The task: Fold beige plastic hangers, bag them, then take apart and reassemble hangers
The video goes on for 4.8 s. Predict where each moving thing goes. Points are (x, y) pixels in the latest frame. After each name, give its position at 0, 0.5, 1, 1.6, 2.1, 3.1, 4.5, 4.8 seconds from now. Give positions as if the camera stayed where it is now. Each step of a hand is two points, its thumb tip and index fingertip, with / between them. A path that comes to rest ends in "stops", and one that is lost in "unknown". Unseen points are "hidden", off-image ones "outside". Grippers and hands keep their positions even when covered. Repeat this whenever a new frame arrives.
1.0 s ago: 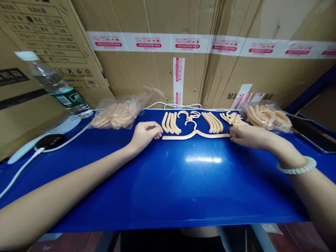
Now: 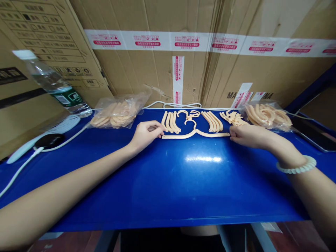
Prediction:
beige curved hanger arm: (163, 122) (163, 122) (163, 122) (163, 122) (155, 119) (186, 131) (168, 151) (168, 149)
beige hanger hook: (195, 112) (195, 112) (195, 112) (195, 112) (191, 112) (205, 133) (199, 136) (201, 137)
left hand: (162, 129)/(165, 131) (163, 129)/(164, 126) (169, 138)/(171, 137) (160, 131)/(169, 128) (163, 129)/(167, 129) (184, 147)/(185, 148) (189, 154)/(183, 158) (188, 155)/(183, 157)
right hand: (234, 136)/(236, 140) (233, 138)/(236, 141) (231, 139)/(227, 135) (209, 118)/(204, 115) (192, 116)/(191, 116) (208, 131)/(203, 131) (195, 151)/(196, 149) (193, 151)/(196, 150)

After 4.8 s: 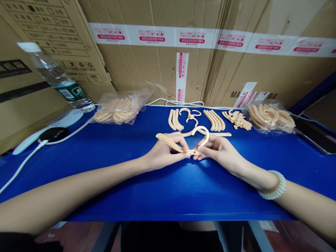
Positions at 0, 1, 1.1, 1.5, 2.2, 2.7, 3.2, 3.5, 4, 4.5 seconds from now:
beige curved hanger arm: (172, 144) (175, 135) (178, 136) (175, 134) (174, 132) (173, 132) (175, 136) (177, 133) (176, 135) (173, 131)
beige hanger hook: (204, 134) (203, 138) (202, 139) (193, 131) (192, 130) (187, 133) (186, 141) (188, 140) (189, 138) (191, 127)
beige curved hanger arm: (211, 120) (211, 120) (211, 120) (210, 118) (209, 117) (207, 119) (213, 133) (213, 134) (214, 136) (217, 134)
left hand: (190, 152)/(185, 154) (192, 153)/(187, 147) (194, 154)/(189, 149) (193, 151)/(185, 143) (192, 150)/(184, 139) (191, 151)/(184, 138) (191, 155)/(186, 141) (193, 154)/(188, 145) (193, 155)/(185, 145) (193, 150)/(182, 142)
right hand: (195, 148)/(198, 148) (191, 152)/(196, 151) (191, 153)/(194, 152) (212, 127)/(209, 127) (224, 116)/(221, 118) (204, 142)/(203, 134) (197, 152)/(199, 146) (196, 155)/(198, 148) (195, 156)/(197, 150) (199, 147)/(205, 143)

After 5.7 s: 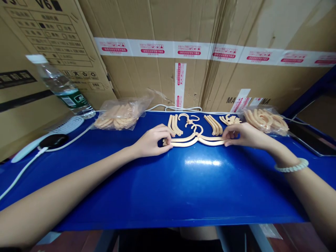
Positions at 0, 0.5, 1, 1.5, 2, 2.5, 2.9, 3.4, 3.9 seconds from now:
left hand: (173, 144)/(169, 146) (174, 144)/(176, 141) (172, 144)/(174, 140) (171, 141)/(175, 141) (171, 140)/(176, 141) (170, 134)/(173, 134) (168, 128)/(170, 133) (168, 129)/(170, 133) (168, 133)/(170, 132)
right hand: (222, 145)/(224, 140) (222, 146)/(226, 142) (222, 146)/(226, 142) (222, 146)/(226, 142) (221, 146)/(226, 142) (225, 134)/(226, 138) (231, 136)/(229, 138) stops

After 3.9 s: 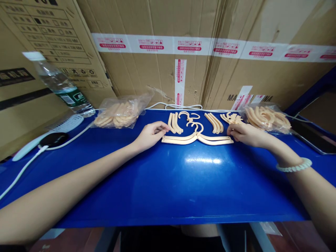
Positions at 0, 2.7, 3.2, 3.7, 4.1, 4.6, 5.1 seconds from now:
beige curved hanger arm: (170, 122) (170, 122) (170, 122) (170, 122) (170, 122) (168, 119) (163, 112)
beige hanger hook: (195, 115) (195, 115) (195, 115) (195, 115) (195, 115) (195, 108) (205, 132)
left hand: (168, 131)/(170, 130) (167, 129)/(170, 129) (165, 131)/(170, 129) (163, 128)/(172, 127) (165, 129)/(175, 129) (169, 130)/(172, 132) (164, 119)/(170, 120)

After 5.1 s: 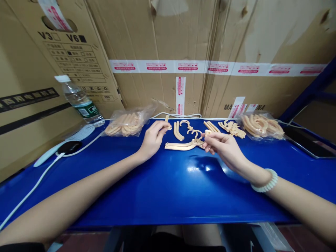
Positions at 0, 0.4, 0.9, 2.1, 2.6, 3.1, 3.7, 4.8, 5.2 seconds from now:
beige curved hanger arm: (166, 122) (186, 142) (177, 147) (176, 159) (180, 146) (178, 145) (176, 144) stops
beige hanger hook: (202, 139) (201, 147) (203, 139) (204, 144) (200, 147) (190, 143) (189, 142) (190, 145) (188, 150)
beige curved hanger arm: (210, 127) (210, 127) (210, 127) (210, 127) (210, 127) (210, 129) (203, 130) (206, 145) (206, 142)
left hand: (167, 128)/(172, 129) (190, 155)/(186, 151) (188, 155)/(183, 152) (192, 162)/(188, 160) (194, 161)/(189, 156) (194, 159)/(187, 154) (194, 160)/(187, 153) (194, 162)/(186, 155) (194, 159)/(186, 154)
right hand: (204, 138)/(201, 137) (201, 147)/(197, 145) (197, 152)/(200, 143) (195, 154)/(198, 156) (191, 160)/(193, 162) (213, 138)/(210, 138) (215, 130)/(211, 132) (193, 162)/(195, 156) (192, 158)/(195, 155)

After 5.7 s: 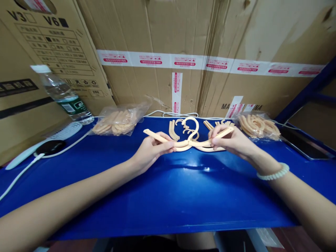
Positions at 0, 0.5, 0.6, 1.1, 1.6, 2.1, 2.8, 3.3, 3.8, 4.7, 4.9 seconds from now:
beige curved hanger arm: (166, 141) (176, 152) stops
beige hanger hook: (194, 124) (193, 136) stops
beige curved hanger arm: (214, 139) (209, 153) (210, 155) stops
beige curved hanger arm: (171, 130) (171, 130) (171, 130) (171, 130) (171, 130) (171, 130) (171, 130) (171, 130) (168, 129) (163, 126) (159, 120)
left hand: (178, 143)/(171, 143) (170, 152)/(165, 149) (171, 155)/(165, 153) (165, 136)/(161, 137) (164, 136)/(162, 136) (164, 135)/(161, 136) (164, 135)/(163, 131) (161, 137)/(173, 133) (162, 139)/(174, 137) (163, 136)/(167, 138) (161, 131)/(165, 133)
right hand: (210, 144)/(213, 141) (218, 151)/(220, 149) (219, 153)/(221, 151) (221, 125)/(228, 131) (228, 121)/(228, 126) (225, 128)/(225, 128) (224, 128)/(225, 129) (223, 127)/(224, 129) (216, 121)/(216, 123) (184, 120)/(188, 123) (184, 122)/(188, 124)

